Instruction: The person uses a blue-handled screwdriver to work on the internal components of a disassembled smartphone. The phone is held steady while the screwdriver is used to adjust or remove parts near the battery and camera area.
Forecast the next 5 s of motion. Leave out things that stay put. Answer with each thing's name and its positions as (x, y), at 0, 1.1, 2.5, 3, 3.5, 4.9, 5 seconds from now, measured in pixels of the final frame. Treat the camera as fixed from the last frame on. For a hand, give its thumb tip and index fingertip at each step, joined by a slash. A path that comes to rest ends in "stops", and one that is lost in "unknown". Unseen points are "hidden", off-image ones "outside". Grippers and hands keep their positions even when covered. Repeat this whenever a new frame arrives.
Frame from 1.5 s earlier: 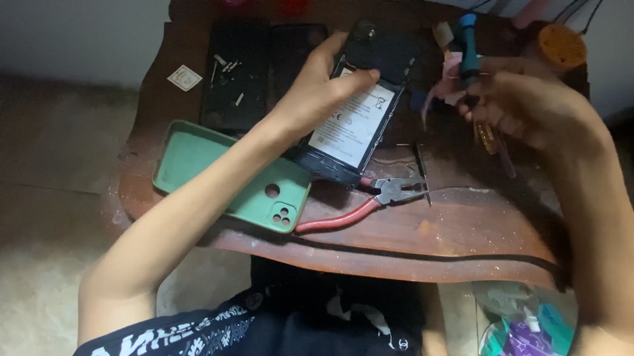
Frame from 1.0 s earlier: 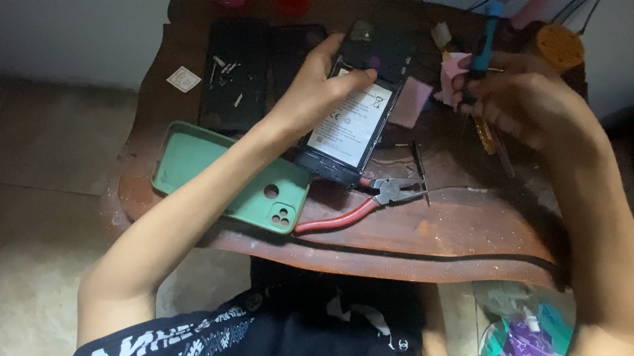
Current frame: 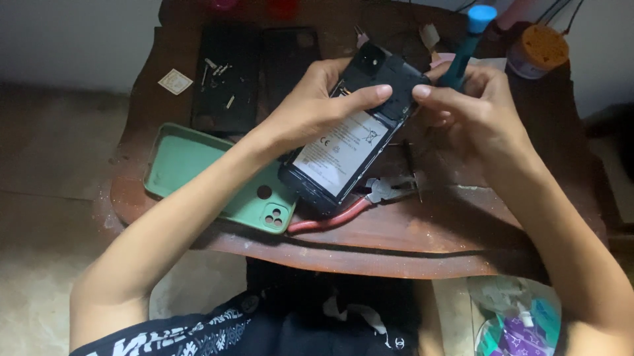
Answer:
opened black smartphone with exposed battery: (355, 129) (354, 134) (355, 142) stops
blue-handled screwdriver: (462, 59) (461, 66) (518, 54) (505, 64) (509, 30) (506, 56) (488, 50)
left hand: (383, 93)/(378, 91) (385, 103)/(379, 110) (391, 110)/(345, 117) (390, 109)/(348, 117) (389, 104)/(360, 118) (386, 104)/(358, 115) (384, 105)/(363, 114)
right hand: (417, 92)/(425, 93) (416, 98)/(419, 101) (501, 69)/(506, 38) (459, 87)/(459, 56) (535, 8)/(528, 8) (488, 70)/(495, 45) (465, 67)/(478, 25)

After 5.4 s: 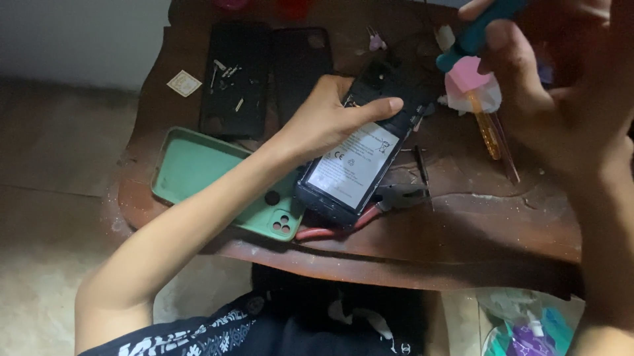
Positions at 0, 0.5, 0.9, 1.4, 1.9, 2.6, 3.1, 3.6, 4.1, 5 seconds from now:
blue-handled screwdriver: (480, 30) (485, 37) (487, 37) (490, 35) (471, 44) (481, 47) (473, 44) (468, 28) (456, 47) (462, 34)
right hand: (487, 27)/(495, 3) (510, 1)/(513, 21) (511, 2)/(535, 29) (470, 23)/(491, 32) (484, 14)/(482, 26) outside/(524, 13) (471, 17)/(526, 2) outside/(512, 21) (487, 7)/(482, 33) (491, 10)/(507, 28)

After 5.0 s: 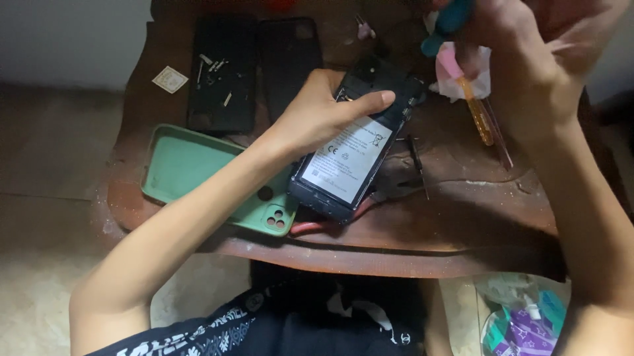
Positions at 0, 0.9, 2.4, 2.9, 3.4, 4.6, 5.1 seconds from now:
blue-handled screwdriver: (451, 20) (445, 35) (446, 31) (450, 20) (444, 18) (450, 12) (444, 17)
right hand: outside/(496, 12) (454, 8)/(492, 24) (438, 16)/(474, 35) outside/(488, 13) outside outside/(482, 17) outside/(469, 23)

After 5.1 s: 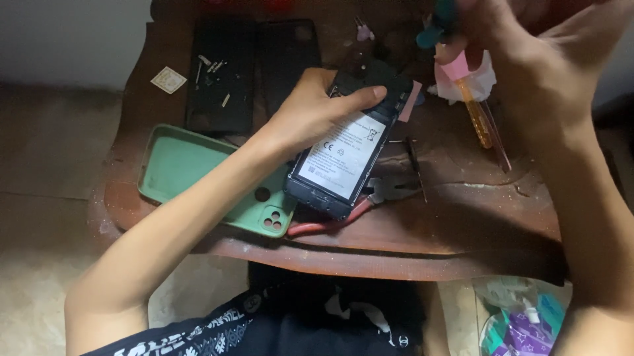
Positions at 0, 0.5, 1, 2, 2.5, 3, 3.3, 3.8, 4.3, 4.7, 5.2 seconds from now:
blue-handled screwdriver: (442, 18) (435, 28) (440, 23) (452, 21) (466, 5) (449, 95) (456, 85) (455, 87) (426, 116) (417, 122) (416, 123)
right hand: outside/(467, 24) outside/(484, 9) (424, 13)/(463, 19) (397, 64)/(403, 49) (419, 25)/(418, 29) (394, 80)/(400, 59) (387, 80)/(391, 73) (389, 83)/(389, 76) (411, 93)/(394, 72) (410, 85)/(398, 74) (400, 74)/(397, 70)

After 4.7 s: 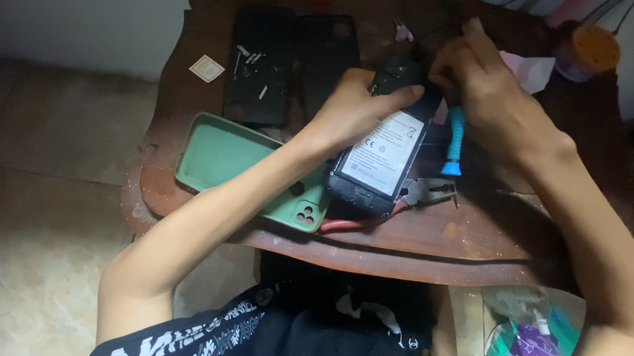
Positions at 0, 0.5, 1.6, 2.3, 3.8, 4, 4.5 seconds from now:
blue-handled screwdriver: (457, 127) (456, 127) (338, 26) (277, 37) (587, 63) (582, 53) (576, 52)
left hand: (417, 92)/(404, 103) (418, 90)/(397, 109) (413, 90)/(403, 74) (396, 106)/(397, 89) (432, 99)/(408, 107) (431, 103)/(409, 110) (430, 104)/(403, 114)
right hand: (453, 89)/(442, 77) (444, 78)/(442, 73) (343, 46)/(311, 28) (300, 36)/(274, 40) (565, 23)/(540, 68) (565, 13)/(550, 62) outside/(617, 31)

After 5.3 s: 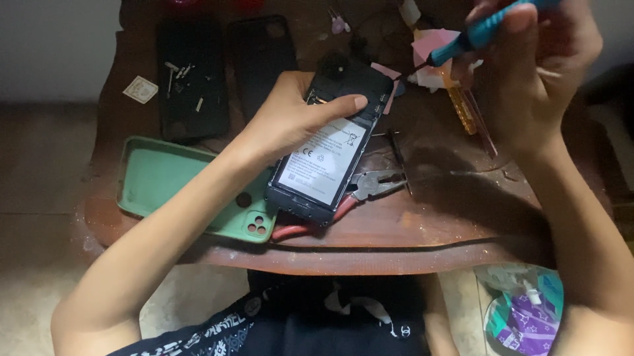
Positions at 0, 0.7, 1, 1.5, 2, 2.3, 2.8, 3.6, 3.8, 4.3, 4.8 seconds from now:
blue-handled screwdriver: (475, 36) (468, 27) (458, 24) (458, 30) (458, 29) (462, 36) (460, 36) (476, 36) (464, 34) (468, 33) (470, 34)
right hand: (518, 20)/(493, 9) (468, 28)/outside (493, 8)/outside (485, 15)/outside (497, 14)/(491, 5) (466, 29)/(490, 21) (468, 27)/(481, 23) (460, 33)/(476, 18) (458, 30)/(469, 23) (448, 37)/(466, 9) (445, 38)/(455, 30)

